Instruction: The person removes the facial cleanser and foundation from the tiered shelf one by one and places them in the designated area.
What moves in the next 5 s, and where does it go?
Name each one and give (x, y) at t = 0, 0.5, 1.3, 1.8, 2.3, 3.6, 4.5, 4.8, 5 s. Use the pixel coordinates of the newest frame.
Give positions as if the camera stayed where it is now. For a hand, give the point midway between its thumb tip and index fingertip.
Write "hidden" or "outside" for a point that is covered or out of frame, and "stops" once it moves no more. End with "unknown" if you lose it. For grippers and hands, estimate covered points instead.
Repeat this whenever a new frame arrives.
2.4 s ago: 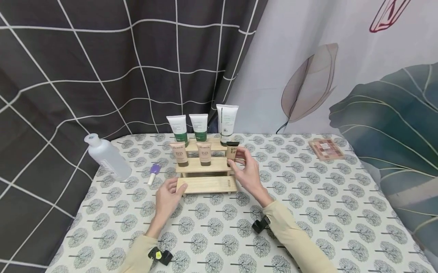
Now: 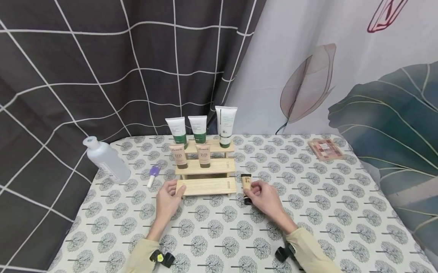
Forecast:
pink BB cream tube: (203, 155) (203, 155) (203, 155) (204, 156) (209, 155) (239, 155) (259, 163) (265, 167) (268, 172)
right hand: (251, 189) (250, 171) (218, 160) (207, 159) (210, 160) (240, 158) (262, 167) (268, 171) (271, 176)

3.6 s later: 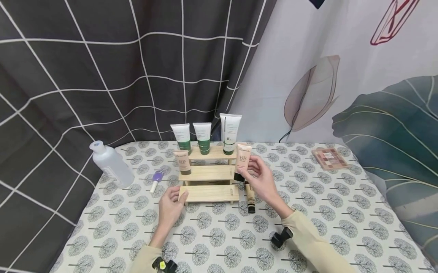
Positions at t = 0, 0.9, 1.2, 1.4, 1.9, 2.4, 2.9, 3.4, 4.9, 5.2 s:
pink BB cream tube: (242, 162) (263, 170) (269, 174) (272, 179) (270, 190) (271, 198) stops
right hand: (244, 165) (265, 174) (272, 178) (275, 183) (274, 193) (274, 200) (275, 200) (276, 192) (218, 164) (203, 163)

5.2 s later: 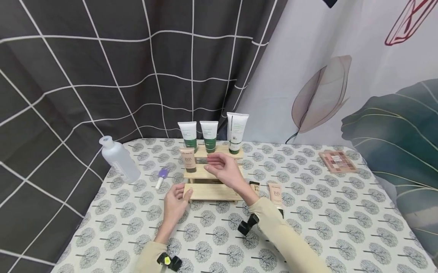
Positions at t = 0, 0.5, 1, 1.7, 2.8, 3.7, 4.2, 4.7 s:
pink BB cream tube: (188, 160) (189, 160) (194, 160) (225, 165) (269, 173) (300, 188) (301, 198) (303, 200)
right hand: (208, 162) (195, 164) (197, 165) (226, 171) (270, 180) (302, 195) (304, 206) (306, 207)

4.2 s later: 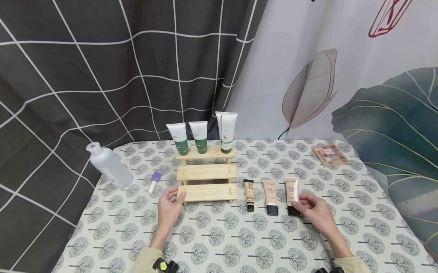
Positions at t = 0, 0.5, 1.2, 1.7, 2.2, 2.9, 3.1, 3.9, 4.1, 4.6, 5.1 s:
large white cleanser tube with green cap: (227, 132) (227, 132) (227, 132) (227, 132) (227, 132) (227, 132) (226, 132) (228, 133) (234, 131) (252, 130) (252, 143)
right hand: (298, 202) (300, 202) (305, 186) (285, 164) (264, 145) (235, 135) (231, 136) (231, 140) (234, 140) (251, 139) (254, 150)

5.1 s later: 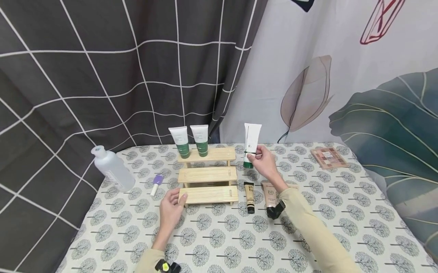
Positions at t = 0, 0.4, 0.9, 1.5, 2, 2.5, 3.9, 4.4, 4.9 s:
large white cleanser tube with green cap: (251, 145) (248, 154) (245, 160) stops
white and green cleanser tube: (201, 140) (201, 140) (201, 140) (201, 140) (201, 140) (201, 140) (208, 138) (219, 136) (227, 137)
right hand: (254, 153) (252, 160) (251, 165) (254, 164) (249, 151) (229, 141) (210, 144) (220, 142) (228, 143)

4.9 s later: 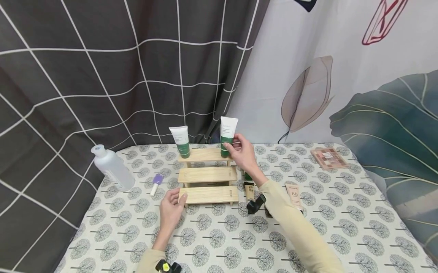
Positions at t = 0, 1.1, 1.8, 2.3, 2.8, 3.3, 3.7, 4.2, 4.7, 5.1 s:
white and green cleanser tube: (227, 136) (258, 139) (265, 157) (266, 164) stops
right hand: (229, 143) (260, 145) (270, 159) (269, 167) (272, 166) (275, 158) (264, 145) (241, 135) (218, 134) (204, 137)

